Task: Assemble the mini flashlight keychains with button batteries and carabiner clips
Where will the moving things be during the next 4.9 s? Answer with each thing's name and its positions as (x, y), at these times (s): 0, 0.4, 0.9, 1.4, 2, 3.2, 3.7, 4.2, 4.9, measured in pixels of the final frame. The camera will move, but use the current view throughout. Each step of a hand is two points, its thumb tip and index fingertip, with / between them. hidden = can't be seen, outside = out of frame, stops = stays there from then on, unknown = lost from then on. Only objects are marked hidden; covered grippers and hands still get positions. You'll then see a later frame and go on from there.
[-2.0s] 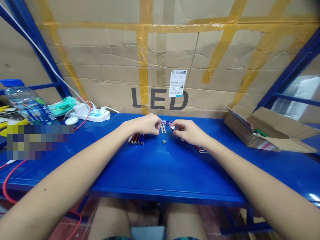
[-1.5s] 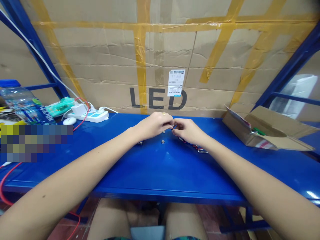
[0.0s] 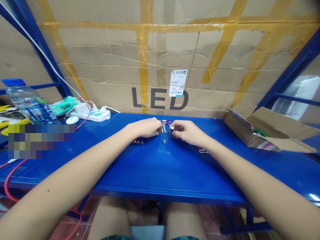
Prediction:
blue mini flashlight: (173, 129) (173, 128) (173, 127) (164, 117) (165, 118) (168, 129) (169, 132) (170, 131) (169, 128)
silver flashlight end cap: (164, 142) (164, 142) (164, 142) (164, 142) (173, 125) (171, 129) (173, 132) (174, 132) (175, 130)
silver button battery: (158, 133) (170, 123) (173, 125) hidden hidden hidden hidden hidden hidden
left hand: (156, 132)/(157, 135) (168, 122)/(169, 123) (170, 126)/(172, 125) (167, 119)/(168, 119) (166, 120)/(169, 120) (168, 127)/(167, 136) (172, 132)/(169, 138) (173, 132)/(171, 134) (173, 129)/(172, 130)
right hand: (175, 132)/(171, 131) (176, 132)/(172, 130) (175, 132)/(172, 130) (169, 130)/(171, 130) (174, 124)/(175, 126) (175, 128)/(175, 135) (177, 131)/(179, 139) (175, 131)/(181, 137) (176, 130)/(181, 136)

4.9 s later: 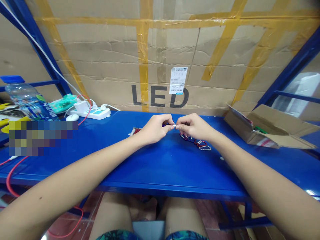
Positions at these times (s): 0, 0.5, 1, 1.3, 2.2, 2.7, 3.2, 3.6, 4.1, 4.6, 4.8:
blue mini flashlight: (169, 125) (172, 126) (171, 124) (166, 120) (166, 122) (166, 119) (168, 120) (168, 122) (166, 114) (172, 120) (173, 120)
silver flashlight end cap: (175, 127) (175, 127) (174, 124) (169, 119) (171, 123) (171, 121) (171, 120) (172, 121) (173, 115) hidden hidden
small carabiner clip: hidden hidden hidden (183, 135) (174, 126) (174, 123) (176, 118) (176, 120) (180, 116) (181, 127) hidden
left hand: (174, 126)/(172, 127) (172, 127)/(172, 132) (173, 125)/(173, 127) (168, 120)/(170, 121) (170, 125)/(166, 127) (171, 121)/(166, 124) (171, 121)/(170, 120) (172, 122)/(172, 124) (163, 114)/(164, 113) (173, 122)/(175, 121) (165, 99)/(176, 108)
right hand: (176, 127)/(181, 133) (175, 127)/(181, 133) (177, 125)/(178, 129) (182, 135)/(185, 137) (171, 123)/(175, 126) (169, 121)/(177, 122) (178, 118)/(179, 121) (179, 121)/(177, 124) (183, 116)/(181, 116) (175, 124)/(176, 130) (178, 122)/(175, 127)

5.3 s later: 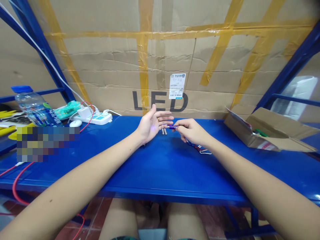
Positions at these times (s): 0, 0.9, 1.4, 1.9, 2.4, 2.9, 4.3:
left hand: (155, 102)/(173, 113) (154, 102)/(172, 115) (154, 102)/(172, 115) (154, 102)/(171, 115) (154, 102)/(171, 114) (153, 102)/(170, 115) (162, 121)/(163, 121)
right hand: (177, 129)/(174, 133) (179, 127)/(177, 133) (177, 127)/(175, 132) (177, 128)/(175, 132) (178, 127)/(175, 131) (179, 124)/(180, 130) (174, 125)/(174, 125)

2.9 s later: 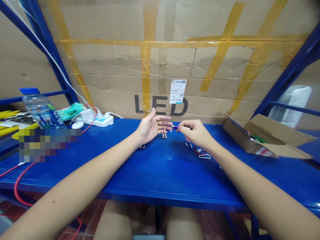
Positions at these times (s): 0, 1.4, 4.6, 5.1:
blue mini flashlight: (176, 127) (169, 127) (163, 128) (163, 128)
small carabiner clip: hidden (178, 128) (169, 130) (169, 130)
left hand: (155, 107)/(171, 119) (163, 125)/(164, 125) (145, 129)/(148, 131) (143, 122)/(144, 124)
right hand: (179, 128)/(180, 134) (175, 129)/(174, 129) outside (143, 138)/(145, 139)

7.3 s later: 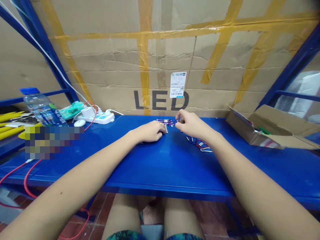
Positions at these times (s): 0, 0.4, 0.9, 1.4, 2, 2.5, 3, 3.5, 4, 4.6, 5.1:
blue mini flashlight: (177, 121) (175, 123) (173, 126) (170, 127) (172, 125) (171, 125) (170, 128) (171, 125) (171, 124) (169, 128) (169, 128)
silver button battery: hidden hidden hidden (159, 133) (159, 133) (159, 133) (160, 132) (168, 123) hidden hidden hidden
silver button battery: hidden hidden hidden (161, 135) (161, 135) (161, 135) (161, 135) (161, 135) (161, 135) (165, 126) (167, 126)
left hand: (160, 133)/(166, 137) (164, 135)/(166, 139) (163, 136)/(164, 136) (167, 123)/(167, 123) (168, 124)/(171, 125) (162, 123)/(165, 125) (158, 133)/(160, 135) (167, 124)/(170, 126) (162, 126)/(164, 127) (163, 127)/(166, 127) (166, 126)/(169, 126)
right hand: (177, 124)/(177, 121) (176, 127)/(175, 123) (175, 130)/(171, 124) (171, 129)/(169, 127) (172, 127)/(169, 125) (173, 127)/(170, 125) (173, 132)/(169, 130) (172, 128)/(169, 127) (172, 126)/(169, 125) (173, 131)/(169, 131) (169, 129)/(169, 128)

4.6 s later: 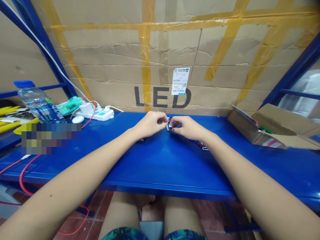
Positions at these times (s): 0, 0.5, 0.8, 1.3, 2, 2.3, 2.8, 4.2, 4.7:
blue mini flashlight: (170, 125) (171, 125) (164, 126) (147, 108) (163, 119) (163, 120) (164, 120) (162, 126) (163, 127)
silver flashlight end cap: hidden hidden (152, 132) (158, 126) (167, 118) (167, 120) (166, 120) (166, 124) (167, 125)
left hand: (165, 124)/(167, 125) (168, 124)/(171, 123) (167, 119)/(164, 121) (149, 102)/(152, 101) (165, 118)/(166, 118) (165, 120)/(166, 120) (166, 117)/(166, 126) (167, 125)/(166, 128) (167, 127)/(164, 129)
right hand: (174, 129)/(171, 128) (171, 127)/(170, 126) (163, 125)/(162, 124) (150, 132)/(151, 130) (168, 116)/(171, 116) (167, 119)/(170, 119) (165, 119)/(170, 120) (174, 122)/(170, 128) (173, 124)/(171, 130)

